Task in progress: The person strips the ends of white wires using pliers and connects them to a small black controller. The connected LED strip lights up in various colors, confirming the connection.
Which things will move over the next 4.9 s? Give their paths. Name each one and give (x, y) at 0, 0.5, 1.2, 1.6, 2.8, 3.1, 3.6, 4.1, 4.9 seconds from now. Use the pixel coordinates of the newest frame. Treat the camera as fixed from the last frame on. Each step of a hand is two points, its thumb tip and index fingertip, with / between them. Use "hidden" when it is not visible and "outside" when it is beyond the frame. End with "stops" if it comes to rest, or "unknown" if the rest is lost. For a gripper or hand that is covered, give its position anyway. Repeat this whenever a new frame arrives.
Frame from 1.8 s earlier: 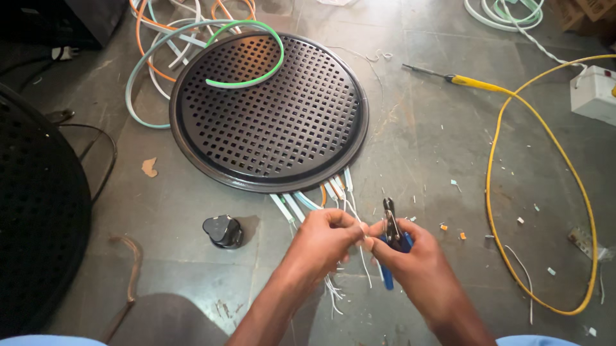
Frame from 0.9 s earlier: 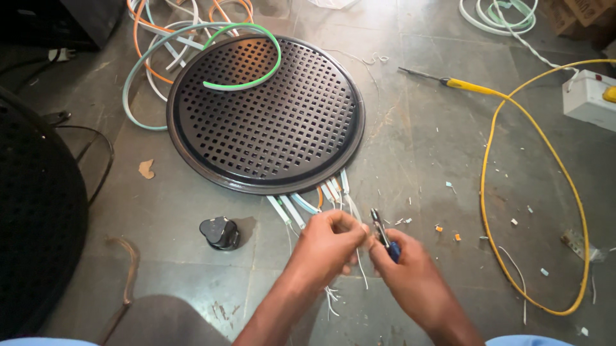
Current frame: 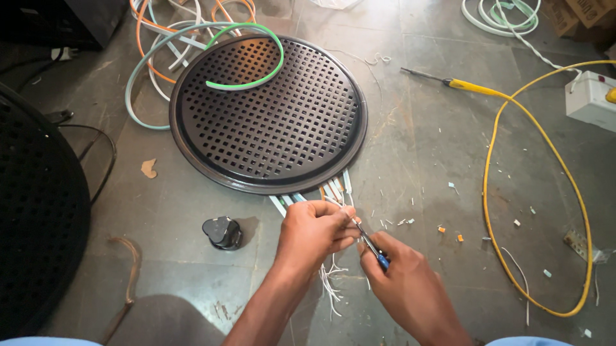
blue-handled pliers: (375, 250) (376, 249) (375, 251) (386, 245) (406, 224) (406, 229) (392, 237) (388, 240) (406, 231)
white wire lead: (350, 216) (349, 214) (349, 215) (350, 218) (371, 228) (375, 211) (372, 208) (370, 212) (370, 218)
left hand: (348, 209)/(352, 220) (348, 208)/(354, 218) (349, 212)/(353, 220) (351, 212)/(352, 221) (375, 230)/(374, 203) (370, 212)/(369, 215) (366, 209)/(364, 213) (369, 212)/(361, 214) (366, 208)/(362, 216)
right hand: (361, 249)/(376, 257) (363, 249)/(379, 256) (360, 248)/(379, 258) (362, 238)/(375, 241) (388, 221)/(393, 224) (388, 223)/(392, 227) (376, 231)/(384, 235) (373, 235)/(385, 247) (381, 222)/(380, 235)

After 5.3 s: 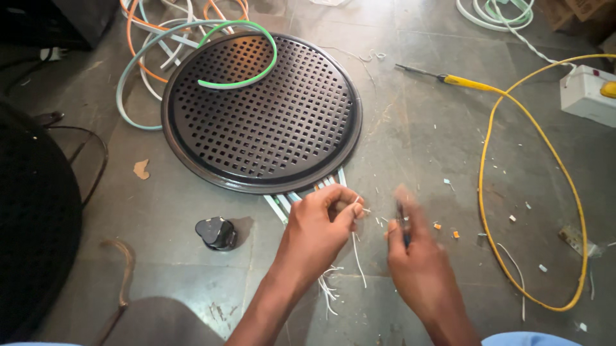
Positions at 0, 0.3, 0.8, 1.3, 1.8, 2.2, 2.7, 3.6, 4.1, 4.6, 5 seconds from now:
blue-handled pliers: (404, 229) (381, 238) (377, 237) (377, 238) (378, 238) (379, 239) (387, 240) (367, 260) (366, 256) (364, 258) (392, 243)
white wire lead: (362, 209) (357, 201) (348, 208) (344, 209) (344, 209) (343, 209) (351, 209) (341, 213) (332, 236) (335, 234) (348, 251)
white wire lead: (356, 252) (356, 252) (356, 252) (356, 252) (356, 252) (356, 252) (356, 252) (356, 252) (356, 252) (356, 252) (378, 216)
left hand: (358, 206)/(358, 206) (352, 202)/(352, 203) (359, 205)/(353, 208) (357, 200)/(351, 208) (358, 201)/(350, 209) (359, 207)/(354, 212) (369, 222)/(354, 214) (328, 219)/(325, 219) (326, 189)/(326, 196) (333, 197)/(328, 203) (352, 210)/(346, 213)
right hand: (384, 220)/(395, 197) (365, 226)/(369, 222) (363, 227)/(363, 223) (358, 226)/(366, 231) (362, 227)/(364, 230) (362, 229)/(364, 230) (371, 232)/(373, 244) (357, 270)/(372, 260) (361, 265)/(371, 258) (359, 266)/(375, 268) (376, 242)/(387, 245)

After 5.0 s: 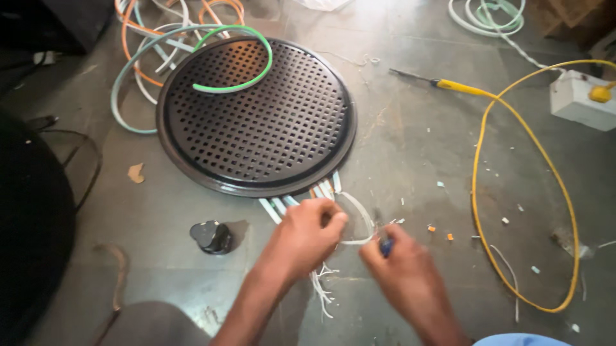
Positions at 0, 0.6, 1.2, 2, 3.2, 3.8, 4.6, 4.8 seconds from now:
blue-handled pliers: (386, 245) (386, 240) (382, 237) (370, 246) (367, 249) (385, 243) (400, 229) (397, 228)
white wire lead: (367, 219) (356, 219) (354, 220) (343, 212) (342, 216) (342, 217) (358, 219) (355, 220)
left hand: (345, 213)/(339, 216) (355, 207)/(355, 216) (353, 207)/(350, 216) (341, 201)/(344, 210) (342, 207)/(344, 216) (343, 208)/(347, 218) (350, 231)/(338, 236) (363, 224)/(356, 197)
right hand: (369, 244)/(381, 247) (363, 239)/(360, 242) (363, 233)/(359, 239) (356, 244)/(366, 236) (352, 243)/(369, 256) (360, 235)/(370, 238) (381, 219)/(388, 217) (378, 221)/(379, 225)

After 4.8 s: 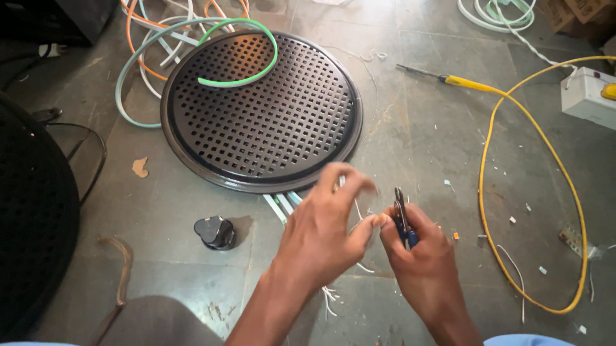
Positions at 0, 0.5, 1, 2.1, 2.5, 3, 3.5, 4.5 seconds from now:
blue-handled pliers: (406, 227) (389, 238) (388, 237) (392, 231) (390, 238) (386, 238) (385, 239) (410, 240)
white wire lead: (364, 217) (369, 203) (371, 206) (370, 208) (362, 200) (361, 206) (361, 208) (372, 255)
left hand: (372, 222)/(366, 195) (364, 207)/(361, 206) (365, 211)/(366, 209) (362, 200)/(362, 204) (364, 201)/(355, 202) (367, 204)/(365, 207) (368, 206)/(365, 209) (377, 269)/(386, 259)
right hand: (387, 219)/(387, 223) (375, 228)/(380, 221) (375, 228)/(382, 235) (372, 220)/(365, 230) (374, 227)/(379, 227) (368, 225)/(369, 227) (368, 227)/(380, 246) (395, 249)/(409, 230)

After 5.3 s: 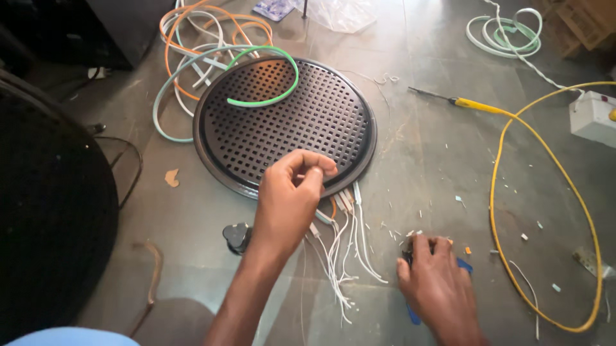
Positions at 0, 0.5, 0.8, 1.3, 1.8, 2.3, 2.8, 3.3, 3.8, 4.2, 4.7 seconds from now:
blue-handled pliers: (428, 265) (411, 270) stops
small black controller: (238, 238) (238, 238) (238, 238) (234, 239) (236, 243) (236, 243) (242, 240) (254, 228) (274, 224) stops
white wire lead: (336, 245) (333, 244) (331, 244) (328, 243) (327, 281) (321, 261) (300, 270) (294, 234) stops
left hand: (318, 170)/(332, 168) (202, 218)/(202, 212) (203, 217)/(199, 219) (240, 245)/(215, 240) (240, 254)/(218, 249) (240, 254)/(220, 247) (245, 249)/(235, 229) (260, 231)/(248, 213) (278, 229)/(276, 191) (282, 231)/(283, 197) (282, 229)/(278, 202)
right hand: (401, 263)/(417, 242) (324, 263)/(315, 254) (316, 263)/(324, 255) (335, 246)/(337, 244) (315, 253)/(328, 252) (315, 247)/(323, 245) (302, 255)/(290, 249) (301, 237)/(297, 227) (299, 233)/(293, 231) (297, 237)/(293, 241) (296, 244)/(293, 243)

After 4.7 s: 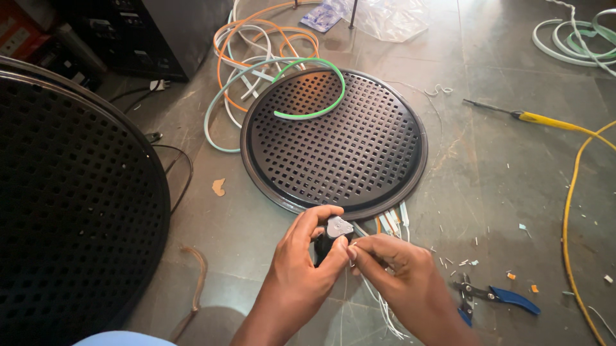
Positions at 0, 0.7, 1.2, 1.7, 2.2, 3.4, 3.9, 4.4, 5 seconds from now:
small black controller: (334, 235) (329, 237) (342, 243) (346, 246) (348, 247) (336, 262) hidden hidden (306, 252)
white wire lead: (350, 247) (350, 245) (359, 250) (363, 247) (363, 244) (351, 271) hidden hidden (382, 273)
left hand: (344, 240)/(338, 212) (340, 246)/(330, 220) (349, 250)/(339, 224) (351, 260)/(346, 227) (356, 257)/(347, 221) (333, 272)/(327, 260) unknown
right hand: (354, 256)/(349, 255) (357, 257)/(353, 247) (368, 246)/(357, 246) (368, 240)/(369, 232) (367, 244)/(358, 235) (354, 265)/(345, 257) unknown

